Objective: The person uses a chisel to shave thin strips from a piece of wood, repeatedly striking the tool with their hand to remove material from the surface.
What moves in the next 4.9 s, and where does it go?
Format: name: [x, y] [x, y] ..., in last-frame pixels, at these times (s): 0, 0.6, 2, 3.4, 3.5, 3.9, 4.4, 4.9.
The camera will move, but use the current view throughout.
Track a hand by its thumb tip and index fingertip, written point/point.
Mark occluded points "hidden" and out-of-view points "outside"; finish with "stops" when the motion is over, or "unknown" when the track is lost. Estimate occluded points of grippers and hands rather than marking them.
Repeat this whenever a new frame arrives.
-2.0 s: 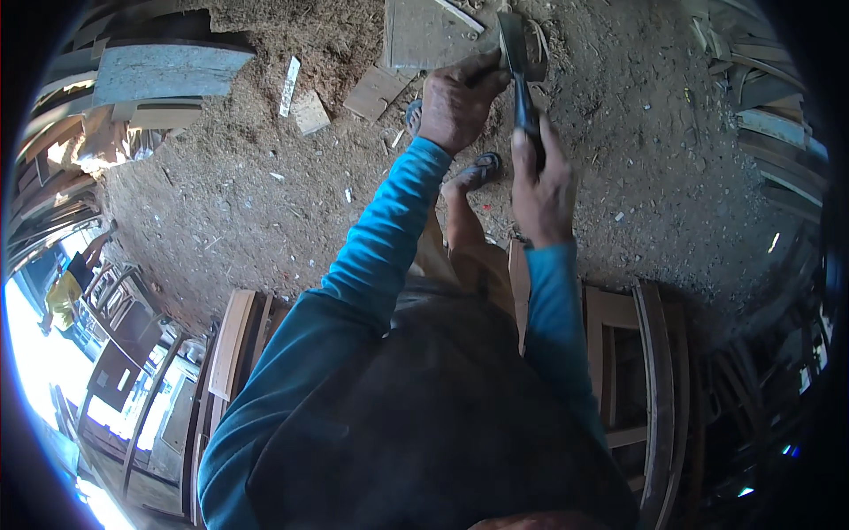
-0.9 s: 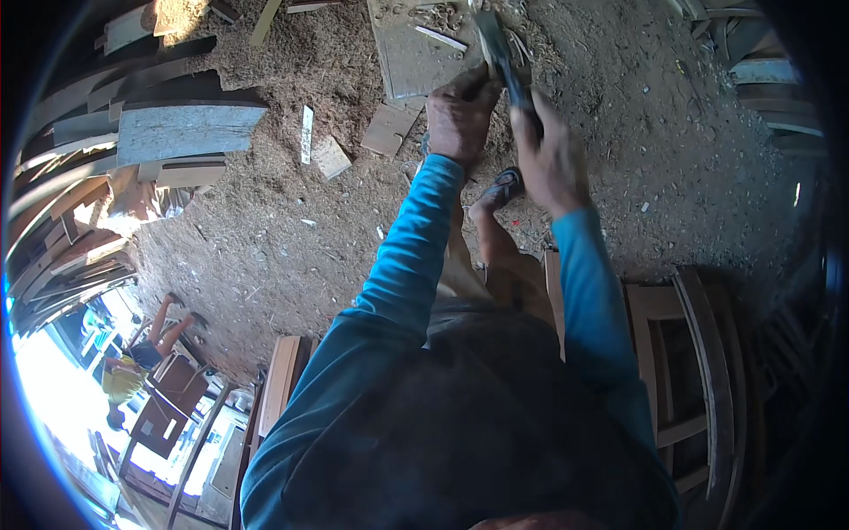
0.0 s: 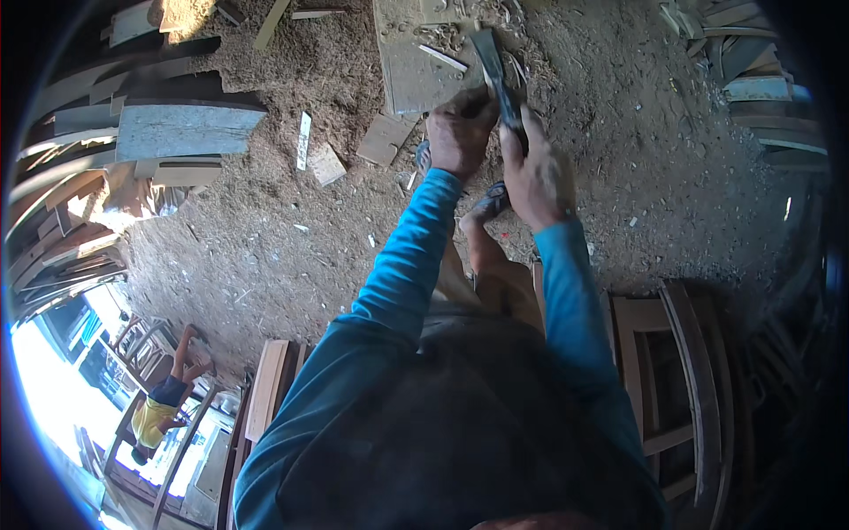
wide chisel with dark handle: [503, 91] [500, 81] [509, 129] [509, 151] [509, 139] [508, 130] [504, 133] [501, 132]
left hand: [494, 105]/[486, 92] [493, 104]/[483, 91] [491, 106]/[481, 91] [477, 101]/[472, 83] stops
right hand: [506, 134]/[523, 108] [499, 120]/[518, 97] [519, 168]/[532, 140] [513, 192]/[525, 162] [513, 181]/[523, 152] [513, 175]/[521, 147] [509, 180]/[521, 152] [497, 171]/[512, 146]

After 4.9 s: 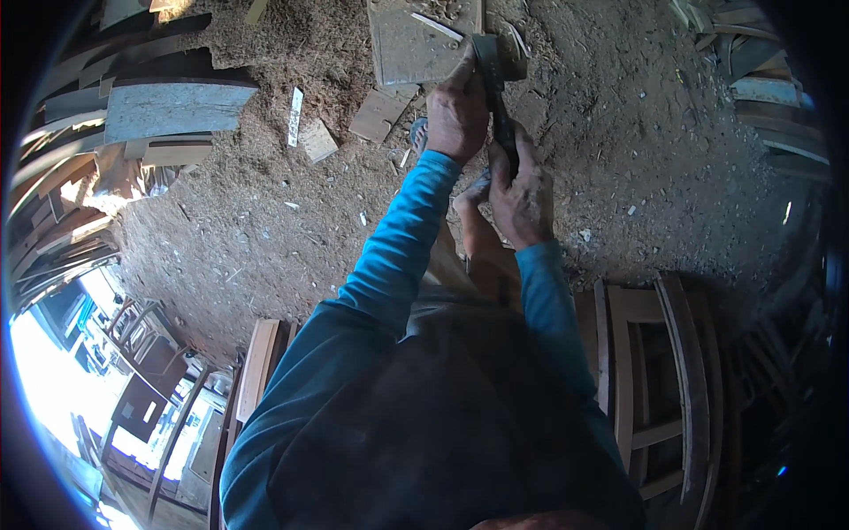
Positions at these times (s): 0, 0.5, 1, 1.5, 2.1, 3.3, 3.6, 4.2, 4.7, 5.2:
wide chisel with dark handle: [499, 106] [492, 108] [504, 53] [498, 80] [506, 100] [503, 69] [515, 49] [497, 70] [502, 61] [500, 92]
thin whittled wooden stick: [479, 26] [473, 22] [483, 28] [477, 35] [483, 23] [485, 28] [492, 36] [502, 28] [499, 24] [471, 23]
left hand: [474, 73]/[471, 50] [473, 72]/[465, 47] [481, 73]/[473, 51] [480, 74]/[468, 52] [484, 70]/[477, 52] [489, 71]/[480, 56] [492, 69]/[484, 60] [483, 69]/[477, 62] [484, 71]/[480, 61] [476, 75]/[471, 58]
right hand: [493, 147]/[511, 121] [493, 138]/[509, 114] [505, 91]/[522, 77] [495, 118]/[512, 98] [508, 139]/[520, 118] [501, 104]/[523, 94] [516, 88]/[527, 82] [501, 110]/[506, 99] [508, 106]/[516, 92] [506, 142]/[519, 120]

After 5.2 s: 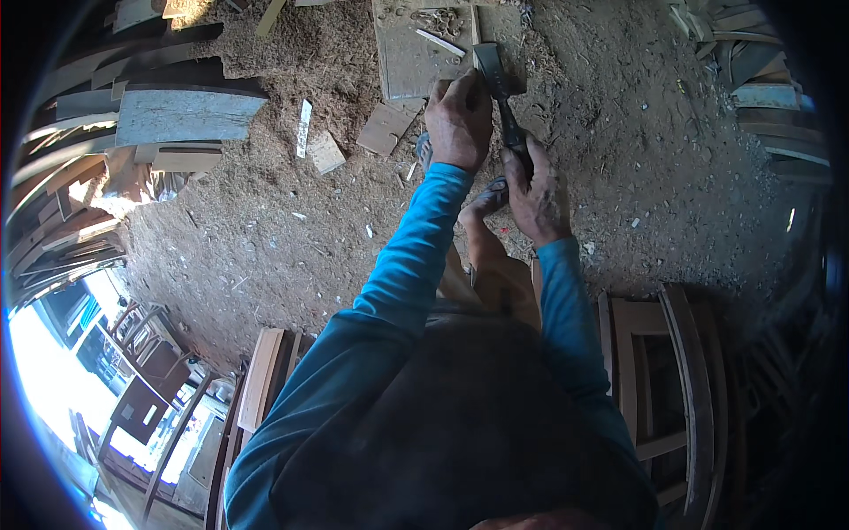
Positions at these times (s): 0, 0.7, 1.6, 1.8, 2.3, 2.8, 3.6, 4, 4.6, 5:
wide chisel with dark handle: [504, 107] [497, 64] [497, 87] [495, 67] [501, 117] [561, 235] [582, 256] [608, 242] [660, 184] [681, 144]
thin whittled wooden stick: [476, 40] [469, 44] [459, 40] [468, 45] [469, 37] [455, 44] outside hidden hidden hidden
left hand: [482, 90]/[476, 74] [487, 92]/[479, 76] [483, 95]/[477, 77] [484, 91]/[479, 75] [476, 88]/[473, 75] [432, 110]/[448, 104] outside outside outside outside
right hand: [509, 155]/[522, 134] [502, 102]/[515, 96] [500, 128]/[515, 114] [494, 103]/[511, 94] [506, 163]/[521, 146] [555, 266]/[559, 259] [589, 261]/[590, 265] [604, 251]/[606, 262] [664, 194]/[662, 208] [681, 149]/[677, 161]

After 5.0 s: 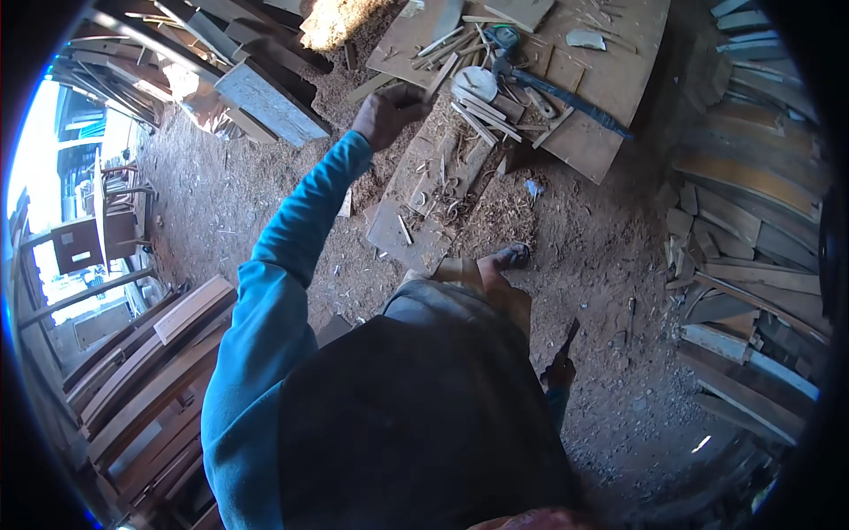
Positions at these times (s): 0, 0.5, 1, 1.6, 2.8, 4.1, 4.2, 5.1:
wide chisel with dark handle: [564, 350] [522, 359] [487, 366] [414, 307] [419, 280] [423, 293] [423, 294] [429, 287]
flat wooden strip: [440, 77] [403, 162] [405, 246] [434, 233] [433, 231] [436, 238] stops
left hand: [430, 110]/[430, 102] [389, 188]/[405, 181] [397, 269]/[409, 258] [424, 253]/[433, 241] [420, 256]/[429, 248] [422, 262]/[427, 253] [422, 262]/[428, 253] [426, 265]/[432, 258]
right hand: [559, 353]/[555, 359] [506, 363]/[512, 377] [474, 374]/[481, 382] [401, 335]/[421, 320] [408, 302]/[428, 289] [409, 322]/[427, 307] [410, 322]/[428, 308] [417, 313]/[435, 298]

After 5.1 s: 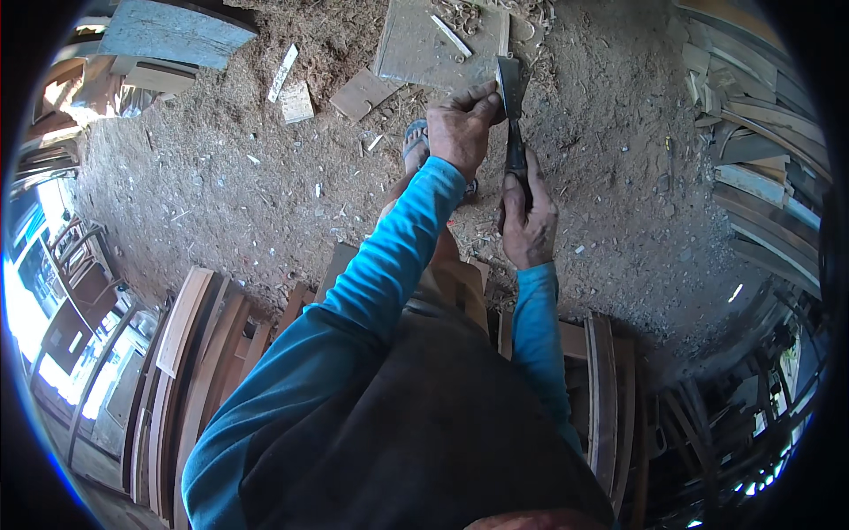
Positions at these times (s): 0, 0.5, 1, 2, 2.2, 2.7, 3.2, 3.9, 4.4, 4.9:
wide chisel with dark handle: [513, 127] [528, 91] [519, 136] [506, 161] [507, 151] [514, 80] [514, 129] [509, 142] [516, 84] [512, 99]
right hand: [510, 176]/[526, 145] [526, 136]/[532, 113] [517, 186]/[532, 156] [506, 213]/[522, 180] [507, 204]/[520, 172] [510, 132]/[527, 105] [511, 183]/[528, 150] [508, 189]/[528, 157] [515, 126]/[531, 101] [507, 143]/[525, 120]

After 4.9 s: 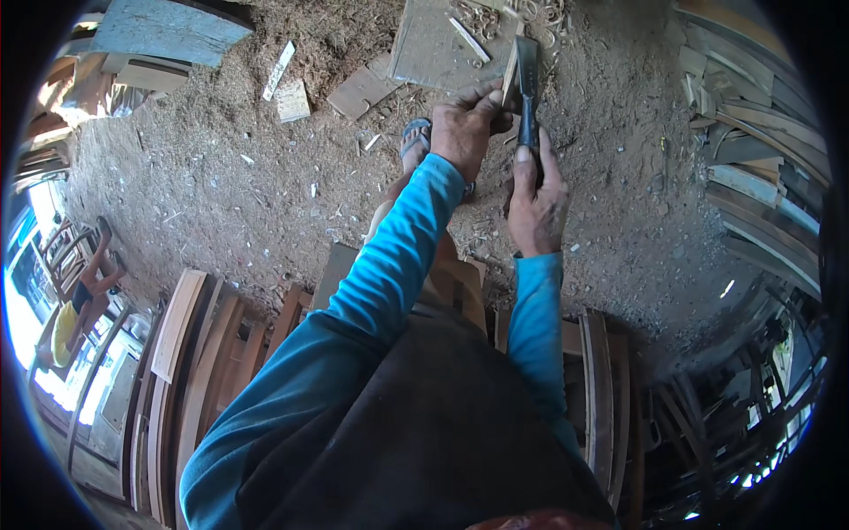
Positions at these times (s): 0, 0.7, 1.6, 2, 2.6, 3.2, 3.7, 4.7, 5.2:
wide chisel with dark handle: [528, 106] [523, 142] [526, 84] [525, 142] [522, 89] [530, 123] [526, 146] [538, 108] [533, 127]
flat wooden strip: [512, 66] [517, 48] [515, 75] [519, 52] [513, 73] [522, 63] [522, 52] [527, 60] [528, 52]
left hand: [502, 95]/[507, 85] [504, 103]/[498, 87] [505, 109]/[503, 96] [511, 107]/[509, 83] [509, 114]/[507, 90] [517, 106]/[514, 90] [508, 99]/[511, 83] [521, 108]/[515, 88] [521, 107]/[513, 86]
right hand: [524, 151]/[539, 127] [518, 192]/[537, 160] [523, 124]/[539, 103] [521, 193]/[538, 165] [518, 126]/[538, 107] [528, 169]/[536, 143] [520, 195]/[534, 166] [530, 153]/[549, 129] [528, 169]/[547, 143]

